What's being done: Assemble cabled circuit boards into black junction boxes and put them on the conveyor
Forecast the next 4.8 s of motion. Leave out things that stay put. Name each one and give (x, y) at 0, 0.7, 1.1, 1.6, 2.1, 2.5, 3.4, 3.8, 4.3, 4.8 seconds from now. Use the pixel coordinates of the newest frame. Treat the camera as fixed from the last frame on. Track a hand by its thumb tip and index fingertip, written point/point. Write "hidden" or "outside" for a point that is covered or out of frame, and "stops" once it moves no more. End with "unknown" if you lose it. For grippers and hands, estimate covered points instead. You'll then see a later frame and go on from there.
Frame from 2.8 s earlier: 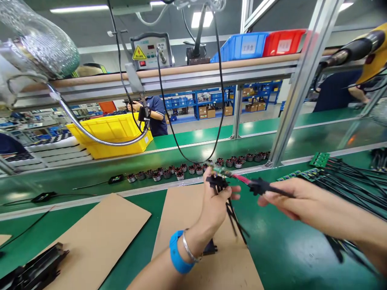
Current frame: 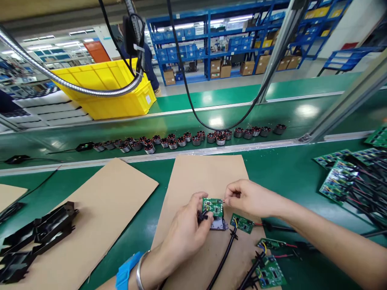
green circuit board with cables: (213, 208) (210, 219) (208, 218) (208, 220) (208, 217) (210, 218) (218, 221) (217, 212) (214, 205) (212, 204)
black junction box: (216, 223) (212, 222) (210, 221) (209, 223) (209, 219) (211, 219) (217, 224) (217, 214) (216, 207) (214, 206)
left hand: (210, 214)/(210, 200) (205, 239)/(209, 208) (207, 231)/(210, 208) (208, 231)/(207, 215) (196, 219)/(198, 220) (198, 215)/(203, 219) (195, 212)/(203, 219) (208, 232)/(218, 222) (204, 216)/(215, 214) (200, 219)/(213, 218)
right hand: (226, 201)/(230, 207) (220, 217)/(215, 214) (219, 215)/(217, 216) (219, 213)/(214, 213) (218, 217)/(213, 215) (216, 215)/(213, 214) (201, 219)/(203, 207) (226, 222)/(225, 205) (224, 217)/(215, 200) (226, 202)/(231, 210)

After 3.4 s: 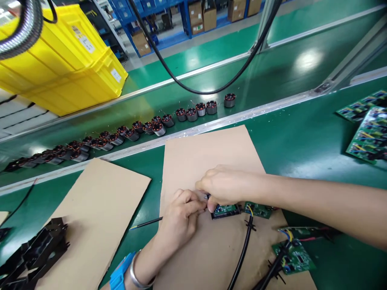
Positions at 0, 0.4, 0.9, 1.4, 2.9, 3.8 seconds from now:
green circuit board with cables: (225, 209) (224, 201) (221, 194) (219, 193) (216, 189) (214, 195)
black junction box: (225, 211) (223, 203) (220, 193) (216, 192) (217, 190) (214, 196)
left hand: (197, 204)/(208, 210) (216, 228)/(226, 214) (208, 208)/(220, 202) (205, 210)/(219, 206) (212, 210)/(223, 194) (197, 201)/(200, 202)
right hand: (205, 210)/(205, 196) (236, 212)/(231, 191) (232, 204)/(219, 187) (232, 188)/(240, 197) (233, 185)/(232, 192) (221, 187)/(217, 183)

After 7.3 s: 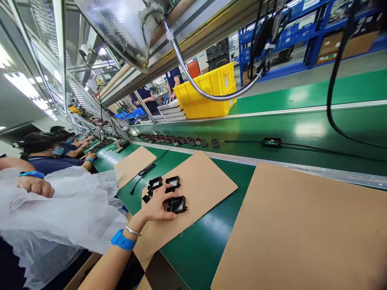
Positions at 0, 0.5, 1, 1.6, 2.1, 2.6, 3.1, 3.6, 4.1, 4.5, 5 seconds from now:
green circuit board with cables: outside outside outside (359, 289) (363, 252) (354, 267) (346, 281) (344, 283) (320, 273) (318, 271) (316, 266)
black junction box: (177, 205) (210, 197) (322, 231) (364, 277) (370, 285) outside (360, 288) (353, 281) (331, 269) (334, 269) (338, 268)
black junction box: hidden (199, 186) (290, 199) (345, 234) stops
black junction box: (173, 183) (203, 174) (292, 179) (327, 198) stops
left hand: (176, 217)/(179, 197) (208, 206)/(208, 191) (308, 246)/(308, 213) (349, 285)/outside unknown

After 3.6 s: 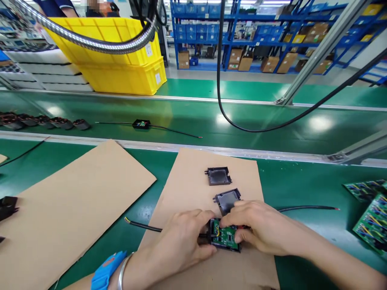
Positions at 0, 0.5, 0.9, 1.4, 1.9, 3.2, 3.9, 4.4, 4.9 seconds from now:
green circuit board with cables: (224, 234) (213, 235) (211, 234) (210, 231) (207, 234) (223, 231) (230, 234) (227, 230) (226, 229)
black junction box: (226, 238) (216, 234) (217, 233) (219, 232) (215, 239) (229, 232) stops
left hand: (210, 251)/(218, 222) (210, 250)/(216, 223) (205, 239)/(210, 234) (201, 231)/(207, 228) (199, 233)/(210, 231) (213, 246)/(228, 244) (217, 249)/(224, 248) (219, 248)/(224, 247) (218, 249)/(230, 248)
right hand: (239, 233)/(224, 233) (223, 231)/(224, 234) (223, 231)/(227, 237) (227, 233)/(228, 238) (219, 254)/(224, 258) (254, 213)/(245, 205) (251, 225)/(244, 232) (256, 233)/(249, 236) (250, 232)/(245, 235)

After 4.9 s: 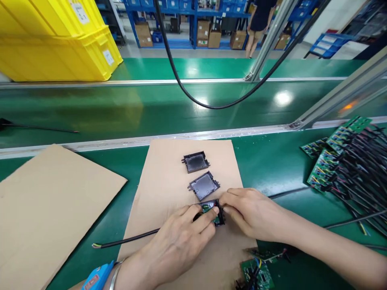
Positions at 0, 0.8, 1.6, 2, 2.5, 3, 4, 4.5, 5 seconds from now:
green circuit board with cables: (210, 210) (208, 210) (207, 218) (201, 224) (210, 216) (199, 114) (147, 113) stops
green circuit board with cables: (264, 255) (264, 255) (264, 255) (264, 255) (264, 255) (264, 255) (244, 222) (204, 213) (195, 213)
black junction box: (212, 213) (210, 213) (208, 219) (202, 226) (210, 217) (199, 115) (147, 113) stops
left hand: (202, 233)/(213, 228) (207, 231)/(219, 208) (187, 223)/(189, 220) (186, 222)/(191, 222) (187, 219)/(189, 222) (180, 121)/(180, 121) (200, 251)/(218, 231) (206, 229)/(208, 206) (200, 220)/(203, 209)
right hand: (229, 209)/(225, 213) (231, 209)/(226, 216) (209, 210)/(213, 207) (191, 211)/(192, 207) (240, 209)/(242, 200) (243, 117)/(237, 116) (247, 234)/(256, 232) (212, 221)/(209, 219) (214, 212)/(203, 204)

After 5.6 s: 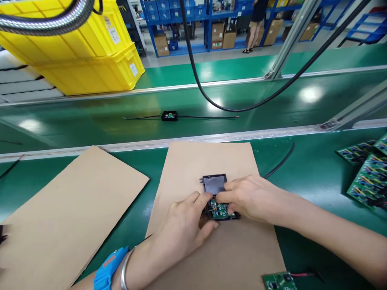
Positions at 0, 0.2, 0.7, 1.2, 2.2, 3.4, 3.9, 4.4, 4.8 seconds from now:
black junction box: (223, 212) (219, 210) (218, 211) (219, 212) (230, 209) (228, 209) (227, 209) (223, 205) (222, 209)
left hand: (211, 223)/(212, 200) (210, 221)/(211, 198) (200, 212)/(205, 208) (193, 217)/(203, 218) (225, 238)/(234, 217) (215, 224)/(227, 220) (215, 226)/(233, 218) (226, 225)/(235, 210) (187, 227)/(193, 207)
right hand: (229, 206)/(224, 206) (227, 206)/(221, 205) (220, 206)/(219, 207) (218, 206)/(220, 206) (236, 232)/(231, 198) (247, 205)/(250, 214) (246, 207)/(250, 210) (251, 204)/(244, 212) (263, 204)/(258, 201)

